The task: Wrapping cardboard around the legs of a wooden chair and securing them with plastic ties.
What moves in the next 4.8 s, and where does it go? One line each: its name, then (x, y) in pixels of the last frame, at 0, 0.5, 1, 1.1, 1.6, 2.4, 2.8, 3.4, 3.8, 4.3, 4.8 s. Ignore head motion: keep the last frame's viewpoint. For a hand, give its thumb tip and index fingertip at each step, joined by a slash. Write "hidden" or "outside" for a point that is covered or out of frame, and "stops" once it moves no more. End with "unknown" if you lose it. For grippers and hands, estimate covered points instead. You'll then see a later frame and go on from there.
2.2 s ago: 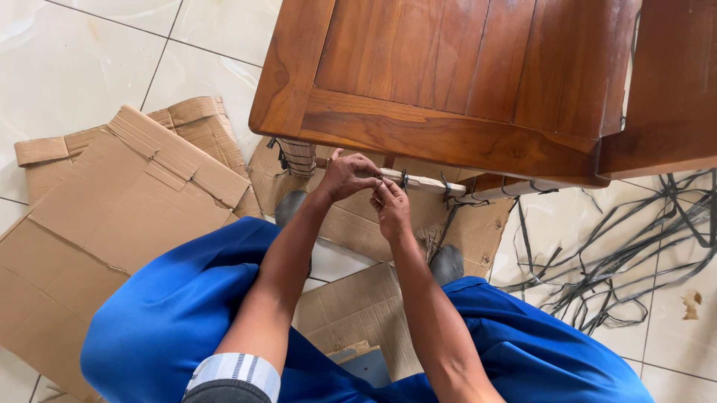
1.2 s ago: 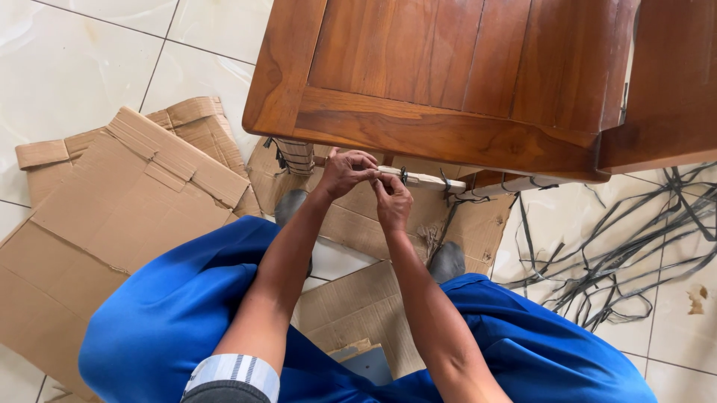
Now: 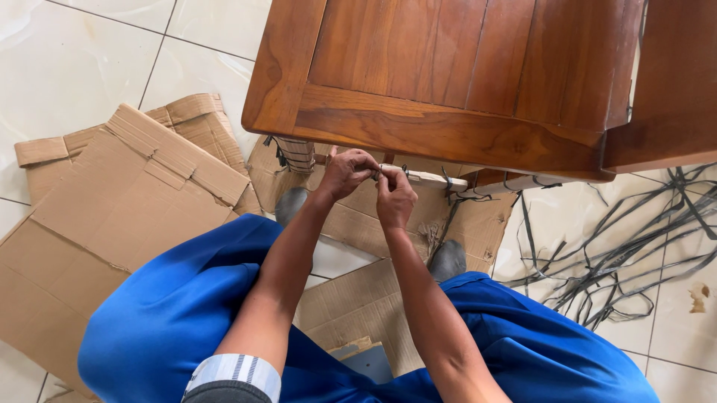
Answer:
left hand: (374, 173)/(377, 170) (373, 169)/(379, 166) (379, 173)/(377, 169) (378, 171)/(377, 168) (376, 164)/(372, 165) (374, 155)/(370, 159) (371, 155)/(367, 159) (376, 169)/(371, 157) (378, 181)/(363, 145) (403, 255)/(405, 250) (422, 286)/(426, 283)
right hand: (382, 176)/(382, 172) (377, 177)/(374, 179) (381, 174)/(376, 174) (381, 174)/(377, 173) (377, 177)/(377, 176) (377, 188)/(377, 189) (373, 192)/(374, 193) (379, 208)/(375, 210) (396, 229)/(392, 231) (421, 250)/(415, 253) (463, 284)/(460, 282)

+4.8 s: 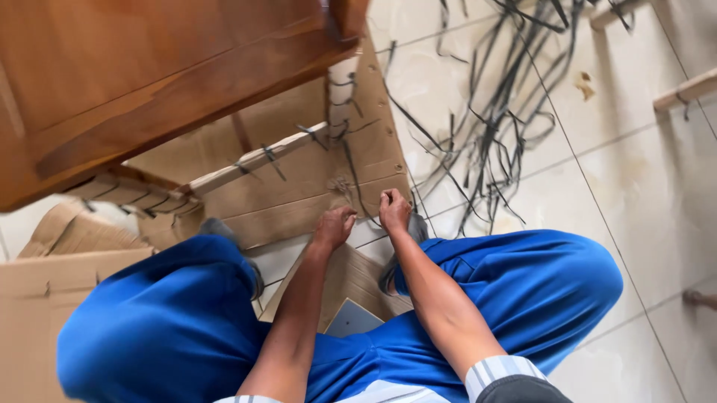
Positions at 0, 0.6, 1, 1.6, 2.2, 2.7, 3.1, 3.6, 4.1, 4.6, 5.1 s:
black plastic tie: hidden hidden (486, 198) (472, 194) (371, 188) (330, 195) (289, 192) (273, 209) (244, 189) (237, 181) (217, 169)
left hand: (353, 217)/(356, 214) (382, 211)/(382, 205) (385, 213)/(382, 208) (381, 212)/(379, 206) (375, 182)/(374, 184) (333, 201)/(335, 206) (292, 206)/(290, 214) (215, 160)/(205, 138) (232, 169)/(215, 147) (218, 145)/(210, 150) (207, 149)/(203, 150)
right hand: (385, 195)/(383, 195) (469, 193)/(479, 192) (481, 204)/(485, 200) (466, 194)/(466, 189) (374, 199)/(374, 190) (328, 182)/(327, 182) (290, 190)/(290, 188) (256, 199)/(258, 196) (226, 166)/(227, 164) (227, 169)/(226, 167) (219, 176)/(216, 175)

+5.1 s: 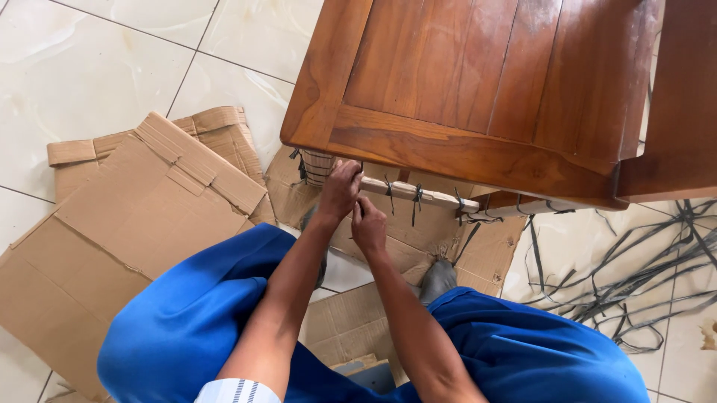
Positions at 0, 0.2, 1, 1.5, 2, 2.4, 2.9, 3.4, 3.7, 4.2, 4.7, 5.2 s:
black plastic tie: (358, 196) (361, 179) (366, 171) (364, 187) (365, 194) (364, 194) (361, 192) (366, 186) stops
right hand: (357, 203)/(354, 200) (368, 182)/(366, 187) (381, 157)/(382, 158) (367, 202)/(363, 206) (366, 198)/(365, 197) (362, 206)/(358, 208) (359, 213)/(356, 214) (367, 201)/(370, 205) (372, 186)/(375, 183) (372, 176)/(374, 177) (375, 179)/(378, 181) (374, 180)/(372, 182)

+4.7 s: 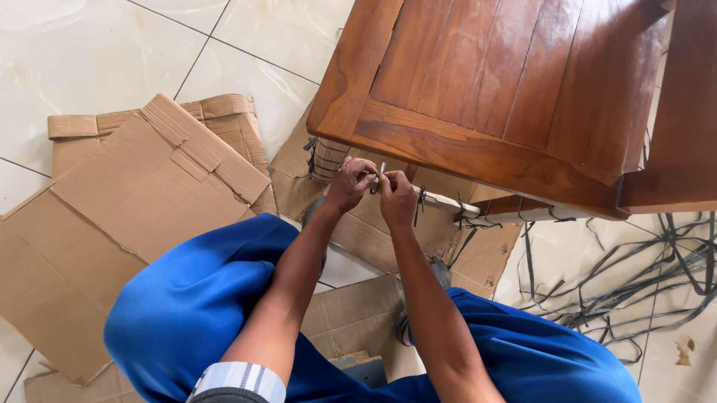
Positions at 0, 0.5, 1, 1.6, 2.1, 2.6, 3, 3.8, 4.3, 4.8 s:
left hand: (373, 176)/(374, 174) (374, 171)/(377, 171) (382, 173)/(379, 171) (366, 155)/(368, 161) (364, 152)/(365, 159) (373, 161)/(369, 167) (372, 162)/(374, 164) (369, 178)/(370, 176) stops
right hand: (382, 176)/(384, 178) (380, 178)/(378, 179) (386, 173)/(384, 177) (375, 187)/(374, 188) (371, 197)/(368, 189) (382, 181)/(379, 175) (372, 179)/(370, 175) (376, 175)/(381, 176) (374, 176)/(373, 173) (373, 176)/(374, 176)

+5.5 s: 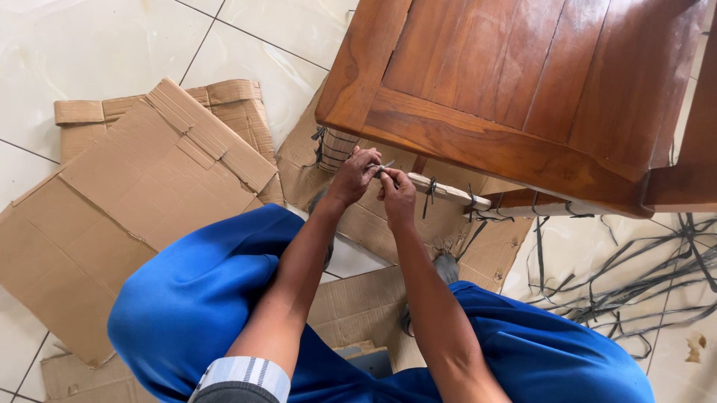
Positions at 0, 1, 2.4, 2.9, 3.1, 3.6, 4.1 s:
black plastic tie: (381, 170) (381, 170) (376, 183) (372, 184) (368, 173) stops
left hand: (379, 168)/(380, 166) (382, 167)/(376, 169) (382, 169)/(376, 169) (379, 166)/(375, 165) (376, 170)/(377, 155) (354, 221)/(354, 209) (389, 261)/(395, 255)
right hand: (384, 174)/(381, 171) (380, 177)/(380, 173) (372, 199)/(370, 209) (365, 214)/(365, 222) (364, 237)/(365, 242) (365, 254)/(365, 255) (367, 276)/(369, 273)

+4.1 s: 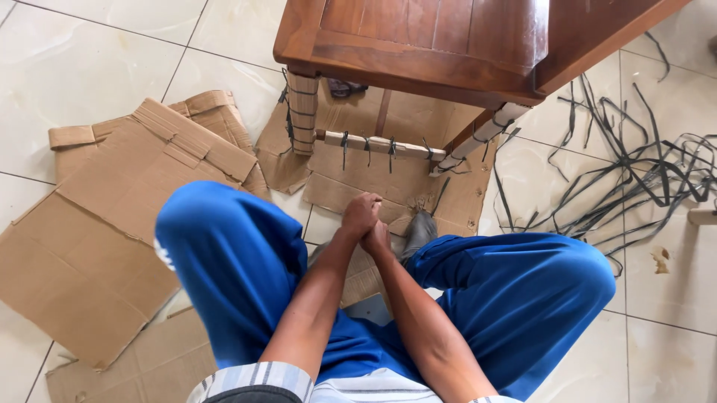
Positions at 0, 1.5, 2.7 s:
wooden chair: (431, 36) (446, 23) (451, 8)
left hand: (378, 206)/(383, 202) outside (400, 51)/(397, 66)
right hand: (362, 228)/(364, 228) (481, 81)/(530, 86) (561, 38)/(586, 25)

